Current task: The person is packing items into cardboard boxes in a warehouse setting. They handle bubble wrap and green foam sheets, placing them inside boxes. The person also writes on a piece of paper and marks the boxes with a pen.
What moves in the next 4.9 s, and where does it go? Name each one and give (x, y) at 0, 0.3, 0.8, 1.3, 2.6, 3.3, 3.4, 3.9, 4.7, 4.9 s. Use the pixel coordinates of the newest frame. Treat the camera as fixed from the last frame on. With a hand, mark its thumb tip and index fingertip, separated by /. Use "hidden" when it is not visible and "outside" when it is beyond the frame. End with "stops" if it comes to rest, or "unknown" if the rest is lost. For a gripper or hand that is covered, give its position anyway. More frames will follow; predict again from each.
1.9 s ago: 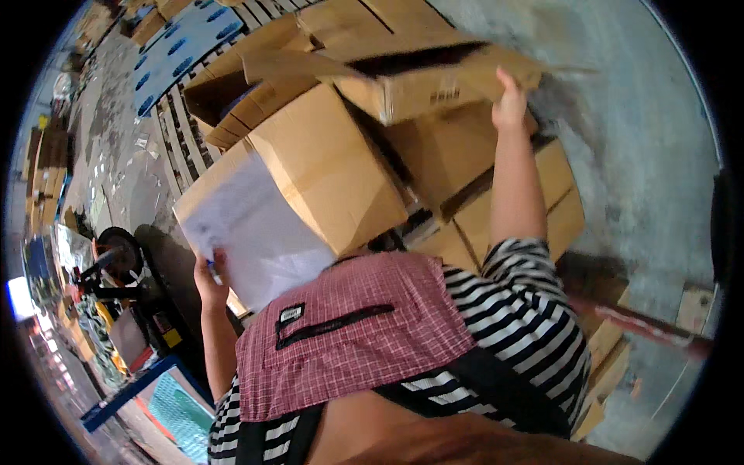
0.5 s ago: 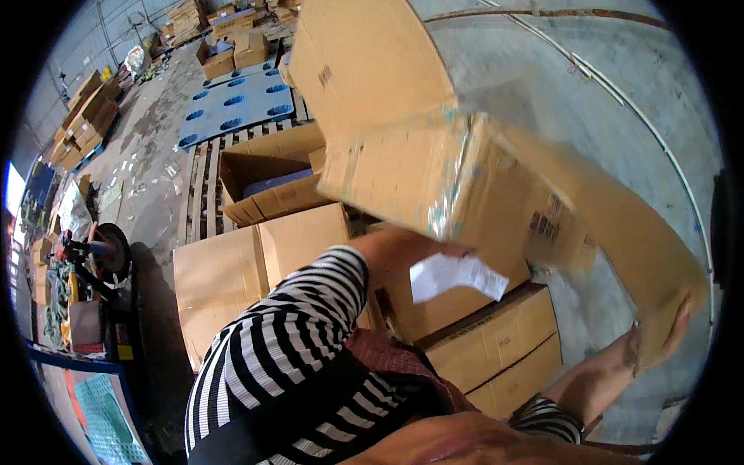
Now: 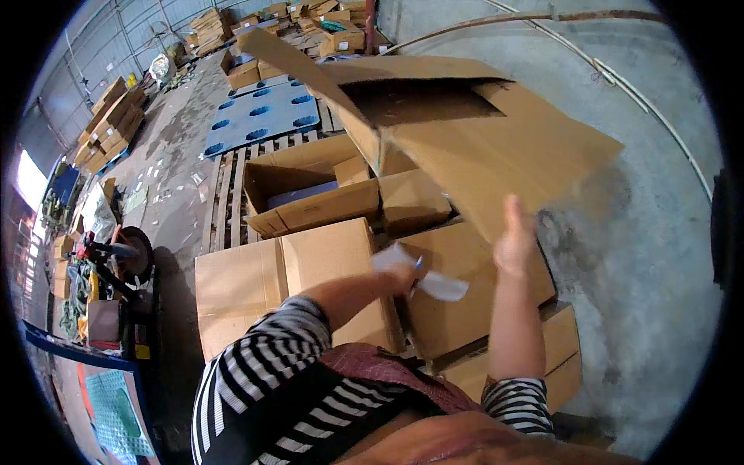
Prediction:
open empty cardboard box: (432, 120) (379, 143) (379, 143) hidden hidden hidden hidden hidden hidden hidden
printed white paper sheet: (421, 274) (383, 320) (318, 292) (272, 277) (256, 326) (268, 314) (270, 316) (294, 307) (321, 307) (325, 307)
blue pen: (415, 277) (352, 305) (273, 296) hidden (310, 358) (352, 386) (351, 386) (344, 357) (347, 354) (350, 354)
left hand: (417, 277)/(417, 274) (353, 313)/(354, 313) (289, 290)/(291, 288) (248, 282)/(266, 282) (286, 321)/(302, 330) (307, 305)/(308, 313) (309, 306)/(311, 313) (329, 299)/(329, 308) (339, 306)/(345, 312) (342, 307)/(349, 313)
right hand: (517, 199)/(510, 191) (390, 256)/(386, 246) (445, 343)/(444, 342) (406, 426)/(412, 424) (336, 367)/(328, 361) (356, 379)/(351, 376) (355, 378)/(350, 375) (346, 353)/(344, 350) stops

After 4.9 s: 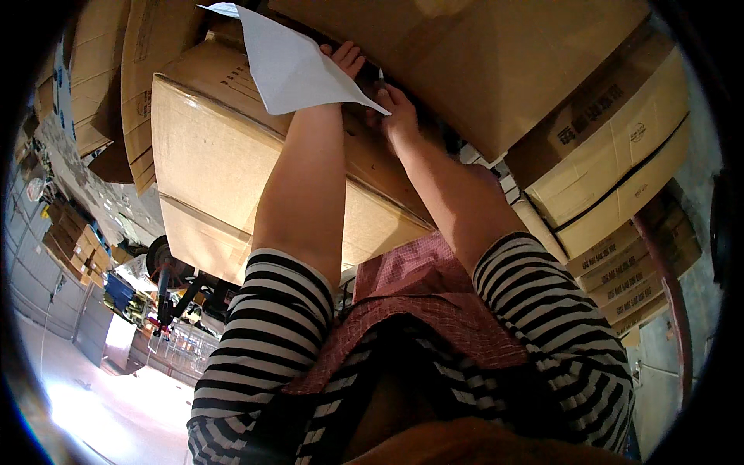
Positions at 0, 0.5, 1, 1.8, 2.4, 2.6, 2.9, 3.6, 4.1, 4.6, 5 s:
printed white paper sheet: (296, 67) (302, 62) (310, 60) (313, 57) (328, 56) (356, 49) (316, 54) (321, 58) (322, 62) (337, 65) (328, 53)
blue pen: (381, 86) (379, 86) (380, 86) (387, 90) (418, 113) (419, 109) (386, 92) (382, 83) (383, 85) (384, 95) (395, 95)
left hand: (314, 47)/(330, 44) (311, 46)/(326, 46) (314, 46)/(328, 46) (315, 43)/(331, 40) (333, 48)/(345, 52) (343, 59)/(349, 62) (329, 58)/(343, 63) (334, 57)/(342, 68) (338, 58)/(345, 67) (339, 55)/(349, 60) (329, 55)/(343, 54)
right hand: (382, 89)/(376, 87) (385, 91)/(377, 92) (383, 88)/(379, 85) (389, 90)/(382, 86) (418, 105)/(407, 113) (422, 107)/(413, 115) (387, 98)/(383, 102) (375, 87)/(367, 94) (378, 92)/(373, 97) (384, 101)/(376, 104) (395, 103)/(388, 104)

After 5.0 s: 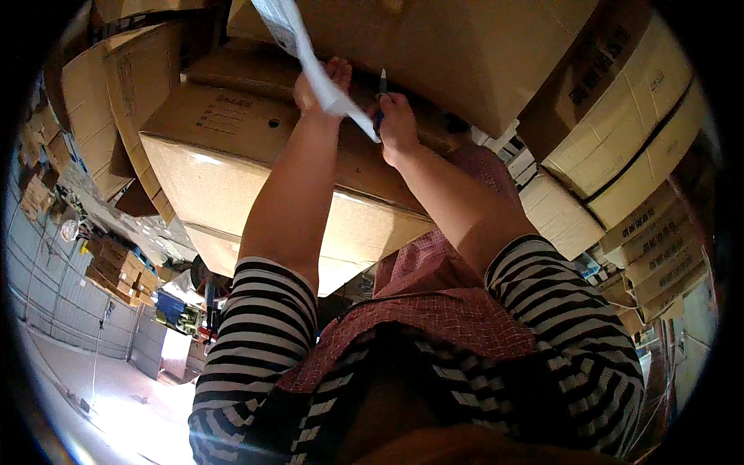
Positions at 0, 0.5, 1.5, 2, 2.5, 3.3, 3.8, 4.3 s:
printed white paper sheet: (308, 60) (327, 50) (290, 95) (299, 95) (296, 93) (295, 101) (294, 101) (314, 100)
blue pen: (382, 88) (378, 81) (348, 82) (353, 75) (357, 79) (363, 85) (354, 84) (366, 88)
left hand: (308, 62)/(323, 58) (312, 60)/(325, 54) (304, 54)/(316, 60) (306, 59)/(318, 62) (306, 58)/(318, 58) (303, 58)/(316, 55) (301, 57)/(314, 51) (299, 55)/(313, 47)
right hand: (384, 96)/(378, 98) (382, 96)/(378, 96) (351, 92)/(347, 92) (354, 82)/(347, 84) (356, 89)/(349, 89) (359, 94)/(352, 94) (355, 95)/(352, 95) (365, 96)/(359, 96)

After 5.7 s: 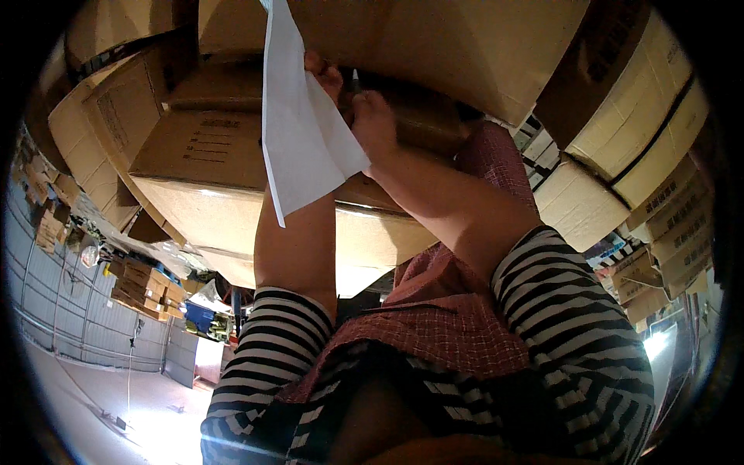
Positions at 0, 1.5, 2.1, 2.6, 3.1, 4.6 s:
printed white paper sheet: (300, 122) (322, 95) (347, 27) (328, 54) (328, 51) (350, 40)
blue pen: (356, 84) (378, 40) (433, 26) hidden hidden hidden
left hand: (285, 64)/(299, 53) (307, 46)/(325, 42) (317, 52)/(340, 43) (302, 64)/(321, 43) (298, 67)/(320, 41) (286, 66)/(309, 37)
right hand: (358, 96)/(346, 101) (369, 58)/(386, 52) (417, 29)/(414, 39) unknown

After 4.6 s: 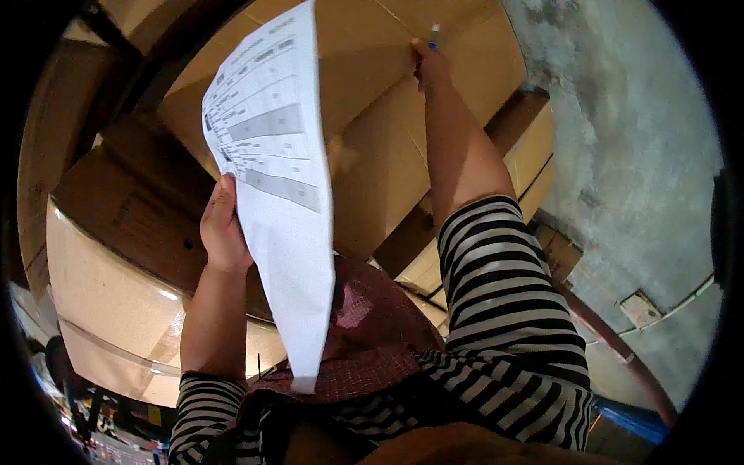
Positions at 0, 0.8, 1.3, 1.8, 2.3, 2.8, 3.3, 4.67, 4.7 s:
printed white paper sheet: (277, 180) (196, 207) (244, 141) (218, 211) (145, 304) (154, 266) (234, 163) (312, 98) (308, 101)
blue pen: (432, 41) (440, 138) (439, 259) (421, 329) (450, 351) (494, 315) (520, 131) (483, 2) (482, 1)
large taped cardboard box: (360, 110) (345, 135) (327, 65) stops
left hand: (223, 178)/(248, 161) (194, 171)/(211, 163) (214, 163)/(225, 160) (167, 242)/(184, 228) (119, 335)/(130, 319) (135, 305)/(148, 284) (194, 162)/(200, 158) (297, 70)/(285, 78) (290, 74)/(279, 82)
right hand: (422, 36)/(424, 47) (429, 138)/(423, 145) (434, 264)/(427, 266) (417, 332)/(411, 334) (445, 356)/(438, 355) (490, 317)/(484, 315) (515, 136)/(506, 138) (492, 2)/(488, 1) (492, 1)/(487, 0)

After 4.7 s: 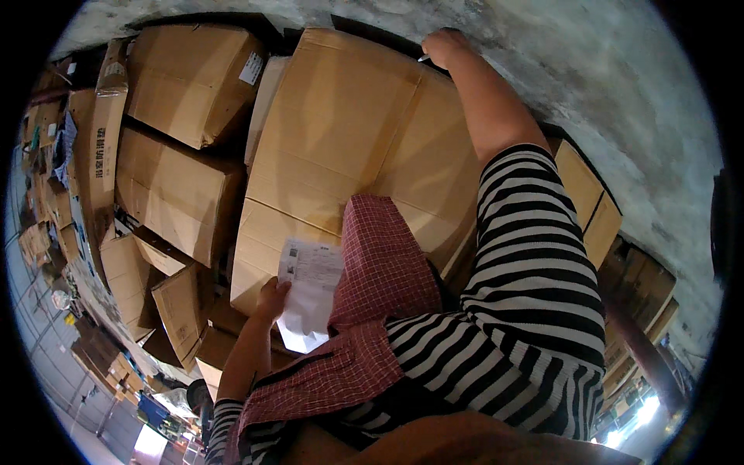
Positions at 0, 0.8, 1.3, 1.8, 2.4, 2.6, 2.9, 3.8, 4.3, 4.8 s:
printed white paper sheet: (309, 291) (310, 290) (308, 289) (311, 292) (316, 295) (312, 300) (269, 324) (286, 334) (283, 335) (276, 343)
blue pen: (425, 57) (436, 64) (435, 62) (431, 69) (423, 86) (450, 81) (421, 132) (410, 77) (423, 60) (428, 59)
large taped cardboard box: (360, 163) (360, 163) (360, 163) (360, 163) (360, 163) (360, 163) (360, 163) (366, 173) (365, 179) (364, 187)
left hand: (287, 284)/(287, 284) (286, 283)/(287, 281) (289, 282)/(288, 281) (289, 285)/(288, 283) (291, 289)/(293, 289) (283, 306)/(290, 302) (272, 339)/(279, 334) (261, 347)/(265, 340) (257, 348)/(264, 342) (251, 353)/(260, 348)
right hand: (435, 49)/(432, 49) (444, 56)/(445, 55) (447, 57)/(446, 56) (445, 68)/(441, 66) (437, 84)/(435, 82) (453, 93)/(454, 84) (413, 137)/(413, 144) (401, 84)/(408, 91) (414, 64)/(418, 78) (416, 65)/(422, 77)

